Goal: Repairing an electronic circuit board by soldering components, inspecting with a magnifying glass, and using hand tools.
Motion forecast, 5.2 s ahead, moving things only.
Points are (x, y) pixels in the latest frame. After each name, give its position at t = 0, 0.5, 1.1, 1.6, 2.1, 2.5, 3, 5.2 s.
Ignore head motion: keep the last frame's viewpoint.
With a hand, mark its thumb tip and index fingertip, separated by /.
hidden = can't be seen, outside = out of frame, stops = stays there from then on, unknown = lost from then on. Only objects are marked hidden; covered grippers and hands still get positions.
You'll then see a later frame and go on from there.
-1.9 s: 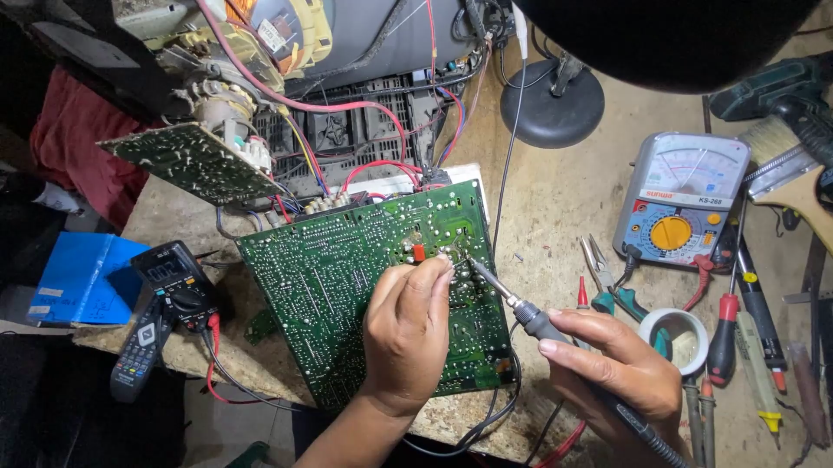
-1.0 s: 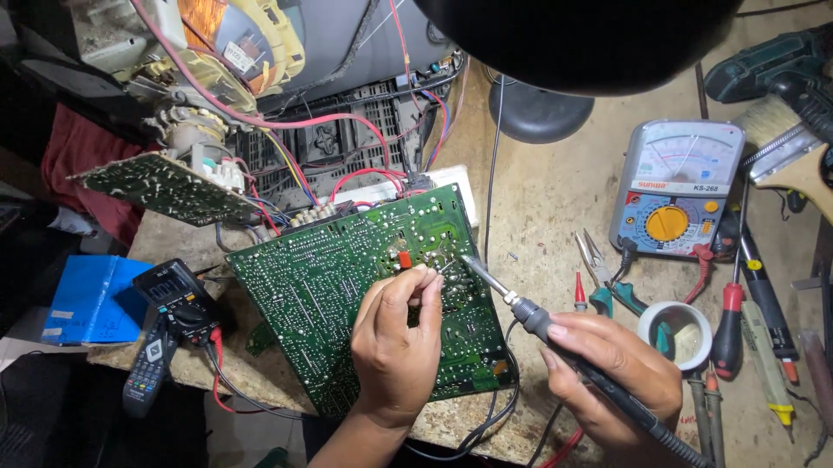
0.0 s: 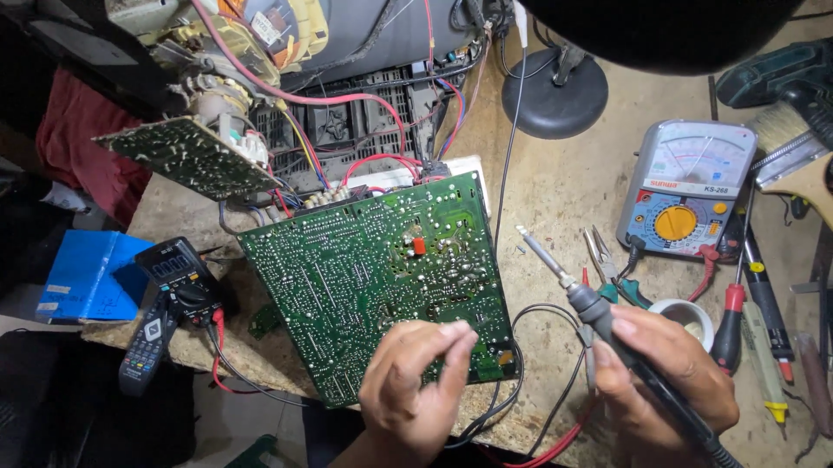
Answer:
soldering iron: (620, 342) outside outside outside outside hidden hidden hidden
white magnifying glass: (678, 331) (678, 331) (678, 331) (678, 331) (668, 353) (603, 263) (546, 314) (429, 317)
thin solder wire: (476, 328) (425, 438) (410, 447) (396, 455) outside hidden hidden hidden
left hand: (475, 338)/(453, 336) outside outside outside (291, 382)/(273, 374) (263, 346)/(246, 328) (269, 339)/(254, 332) (434, 362)/(397, 339)
right hand: (597, 352)/(618, 325) outside outside outside (634, 375)/(683, 374) (602, 311)/(626, 251) (544, 335)/(568, 284) unknown

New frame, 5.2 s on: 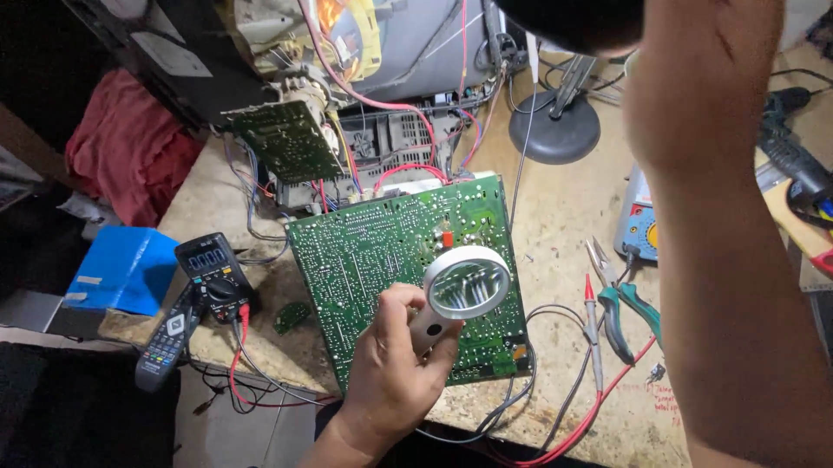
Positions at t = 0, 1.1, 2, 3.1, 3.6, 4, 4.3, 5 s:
white magnifying glass: (450, 299) (483, 250) (483, 244) (477, 245) (486, 234) stops
left hand: (459, 331)/(426, 311) (455, 296)/(456, 263) (460, 293)/(452, 256) (455, 290)/(446, 252) (460, 286)/(456, 253) stops

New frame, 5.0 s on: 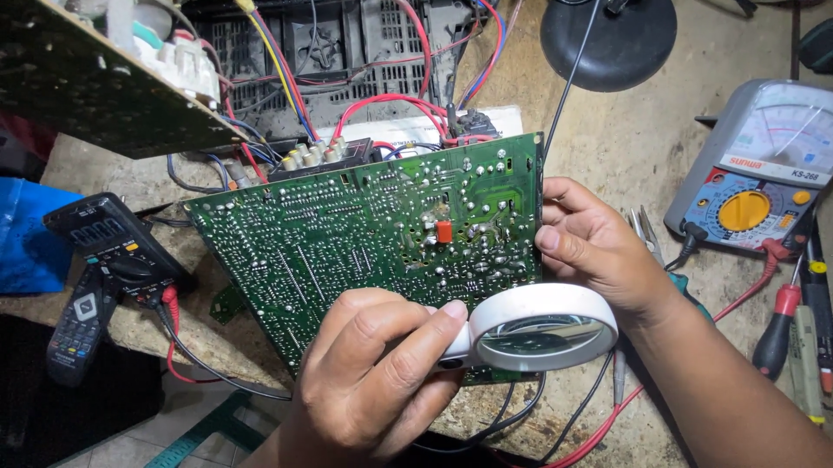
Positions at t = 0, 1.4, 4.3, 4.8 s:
white magnifying glass: (515, 331) (644, 466) (685, 449) (685, 449)
left hand: (459, 355)/(454, 308) outside/(638, 465) unknown
right hand: (537, 235)/(519, 196) outside outside outside

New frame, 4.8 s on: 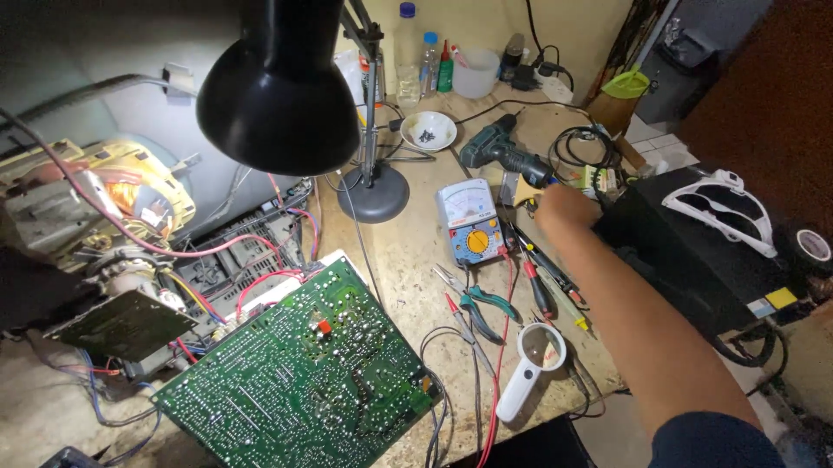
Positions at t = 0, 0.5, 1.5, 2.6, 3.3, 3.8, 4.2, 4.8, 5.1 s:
white magnifying glass: (531, 367) (531, 367) (531, 367) (360, 340) (362, 340) (365, 341) stops
thin metal blade: hidden (507, 279) (473, 325) (368, 292) (364, 295) (363, 299) (364, 299) (455, 245) (412, 262)
right hand: (557, 204)/(554, 212) (523, 279)/(505, 267) (471, 323)/(455, 304) (369, 305)/(361, 294) (371, 307)/(363, 294) (374, 305)/(366, 295) (375, 307)/(368, 294) (462, 246)/(440, 220) (398, 284)/(388, 274)

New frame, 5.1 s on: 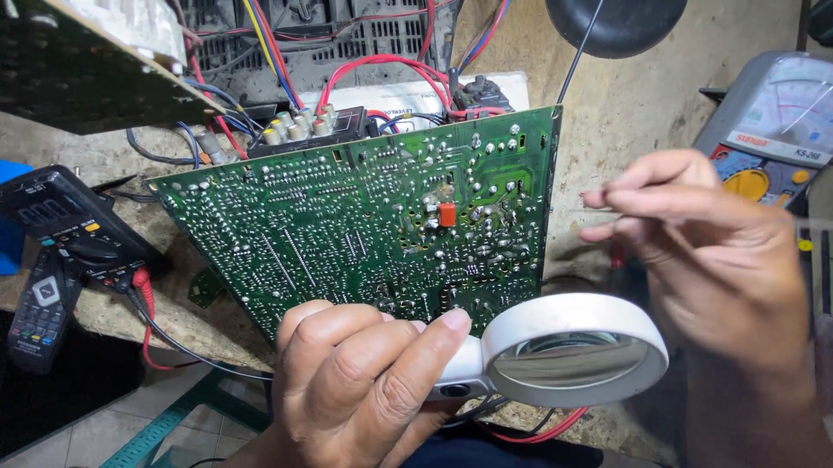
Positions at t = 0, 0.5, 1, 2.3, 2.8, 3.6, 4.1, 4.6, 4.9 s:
white magnifying glass: (541, 354) (540, 347) (543, 344) (544, 344) (541, 340) stops
thin metal blade: (690, 214) (632, 207) (639, 223) (635, 239) (620, 251) (624, 256) stops
right hand: (622, 232)/(616, 202) (559, 227)/(571, 212) (557, 228)/(569, 222) (551, 235)/(572, 218) (536, 228)/(557, 222) (533, 228)/(554, 223) (535, 228)/(557, 222) (532, 237)/(553, 228) (535, 225)/(556, 223)

